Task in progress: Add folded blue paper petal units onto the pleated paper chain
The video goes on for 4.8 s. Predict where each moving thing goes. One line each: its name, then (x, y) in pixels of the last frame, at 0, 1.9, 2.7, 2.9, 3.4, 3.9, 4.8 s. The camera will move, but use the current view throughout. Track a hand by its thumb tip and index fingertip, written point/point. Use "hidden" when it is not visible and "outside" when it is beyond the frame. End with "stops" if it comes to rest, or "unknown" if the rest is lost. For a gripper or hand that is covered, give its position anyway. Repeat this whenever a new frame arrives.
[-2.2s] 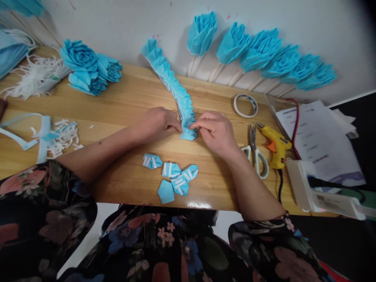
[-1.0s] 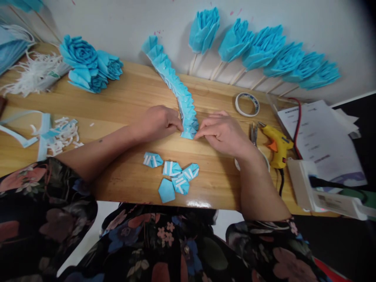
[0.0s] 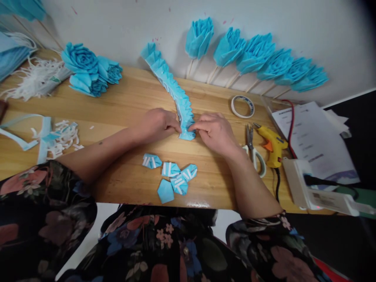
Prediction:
pleated blue paper petal chain: (175, 89) (177, 94) (176, 95) (178, 97) (180, 98) (186, 95) (183, 97)
left hand: (174, 127)/(180, 134) (139, 54)/(142, 59) (144, 43)/(141, 54) (147, 34)/(146, 51) (171, 35)/(166, 56) (183, 56)/(183, 51) (186, 71)/(181, 48)
right hand: (200, 127)/(189, 133) (210, 114)/(200, 103) (207, 115)/(198, 104) (210, 108)/(205, 94) (185, 74)/(182, 62) (196, 70)/(193, 75) (192, 72)/(191, 75)

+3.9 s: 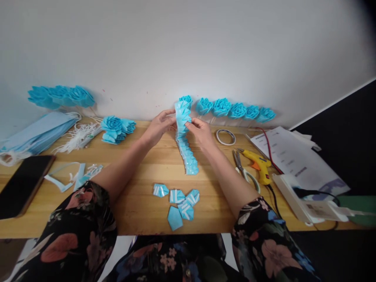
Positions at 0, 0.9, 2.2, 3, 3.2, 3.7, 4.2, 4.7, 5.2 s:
left hand: (177, 118)/(176, 113) (179, 124)/(175, 112) (181, 121)/(177, 126) (182, 122)/(181, 124) (180, 120)/(177, 125) (179, 117)/(176, 122) (182, 120)/(177, 125) (180, 118)/(178, 123) (184, 121)/(179, 126)
right hand: (185, 123)/(185, 124) (183, 124)/(183, 125) (184, 122)/(188, 128) (186, 119)/(188, 127) (189, 118)/(192, 128) (185, 119)/(187, 128) (190, 115)/(189, 124) (188, 116)/(189, 125) (189, 115)/(193, 128)

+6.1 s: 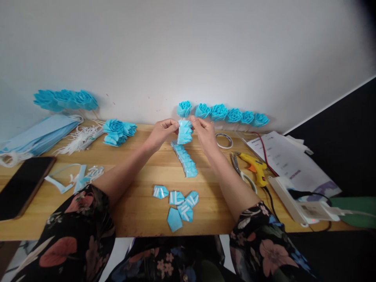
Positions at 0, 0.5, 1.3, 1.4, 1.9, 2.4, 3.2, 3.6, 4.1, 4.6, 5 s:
pleated blue paper petal chain: (177, 146) (177, 145) (177, 145) (177, 145) (178, 143) (177, 143) (180, 140) (182, 138) (182, 135) stops
left hand: (182, 125)/(178, 130) (177, 119)/(176, 128) (184, 126)/(178, 130) (181, 123)/(177, 128) (180, 121)/(179, 128) (178, 121)/(175, 126) (177, 121)/(175, 125) (178, 119)/(178, 127) (176, 119)/(174, 124) (182, 125)/(177, 129) (175, 117)/(175, 123)
right hand: (192, 116)/(193, 129) (186, 122)/(186, 126) (187, 120)/(187, 128) (190, 118)/(185, 124) (186, 122)/(191, 129) (188, 119)/(184, 123) (190, 117)/(185, 126) (187, 122)/(190, 129) (188, 120)/(185, 124) (185, 123)/(190, 130) (182, 124)/(186, 128)

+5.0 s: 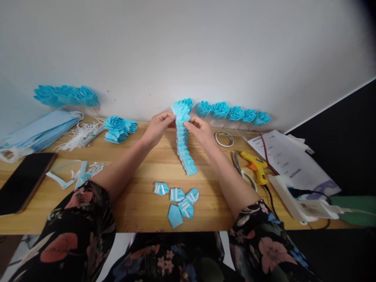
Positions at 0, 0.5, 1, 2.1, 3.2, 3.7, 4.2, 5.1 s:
pleated blue paper petal chain: (182, 132) (183, 132) (183, 131) (182, 126) (181, 116) (180, 112) (183, 107) (183, 104)
left hand: (177, 115)/(177, 121) (180, 119)/(176, 124) (181, 121)/(180, 121) (180, 122)/(181, 111) (177, 117)/(177, 103) (179, 122)/(175, 100) stops

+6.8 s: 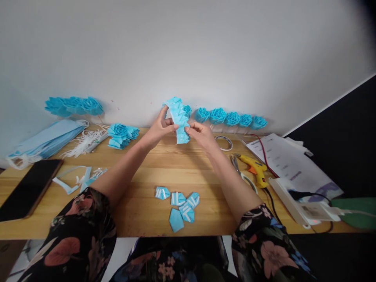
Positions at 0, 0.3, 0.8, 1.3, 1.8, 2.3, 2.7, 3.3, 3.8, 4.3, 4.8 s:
pleated blue paper petal chain: (177, 107) (176, 107) (171, 102) (175, 105) (178, 108) (178, 114) (172, 110) (167, 123) (165, 134) (165, 139) (164, 137)
left hand: (179, 126)/(174, 101) (179, 130)/(171, 101) (176, 122)/(166, 98) (179, 129)/(169, 100) (178, 128)/(176, 104) (168, 126)/(174, 116) (163, 124)/(171, 122) (157, 125)/(158, 130) (155, 138)/(164, 139) (134, 124)/(138, 121) (138, 124)/(135, 120)
right hand: (184, 127)/(186, 131) (185, 127)/(187, 133) (183, 128)/(184, 133) (183, 129)/(186, 134) (187, 125)/(187, 128) (192, 124)/(192, 127) (177, 145)/(184, 147) (178, 154)/(181, 154) (183, 157)/(187, 157) stops

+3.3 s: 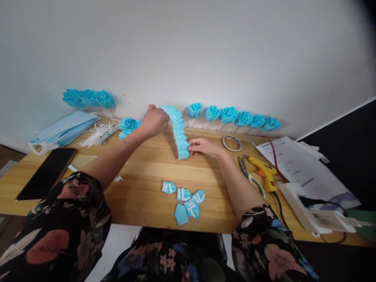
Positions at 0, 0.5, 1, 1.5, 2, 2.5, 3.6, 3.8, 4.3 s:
pleated blue paper petal chain: (176, 120) (174, 130) (174, 135) (172, 133) (179, 126) (178, 132) stops
left hand: (166, 121)/(167, 125) (163, 133)/(172, 135) (144, 119)/(148, 117) (147, 120)/(145, 115) (175, 87)/(175, 90) (175, 101)/(175, 102) (170, 100)/(173, 99) (163, 95)/(167, 93) (174, 159)/(180, 159)
right hand: (186, 151)/(189, 151) (191, 154)/(194, 155) (191, 154)/(196, 155) (189, 153)/(195, 155) (185, 154)/(189, 157) (180, 145)/(184, 152) (180, 145)/(185, 151) (181, 145)/(185, 151) (186, 151)/(187, 156)

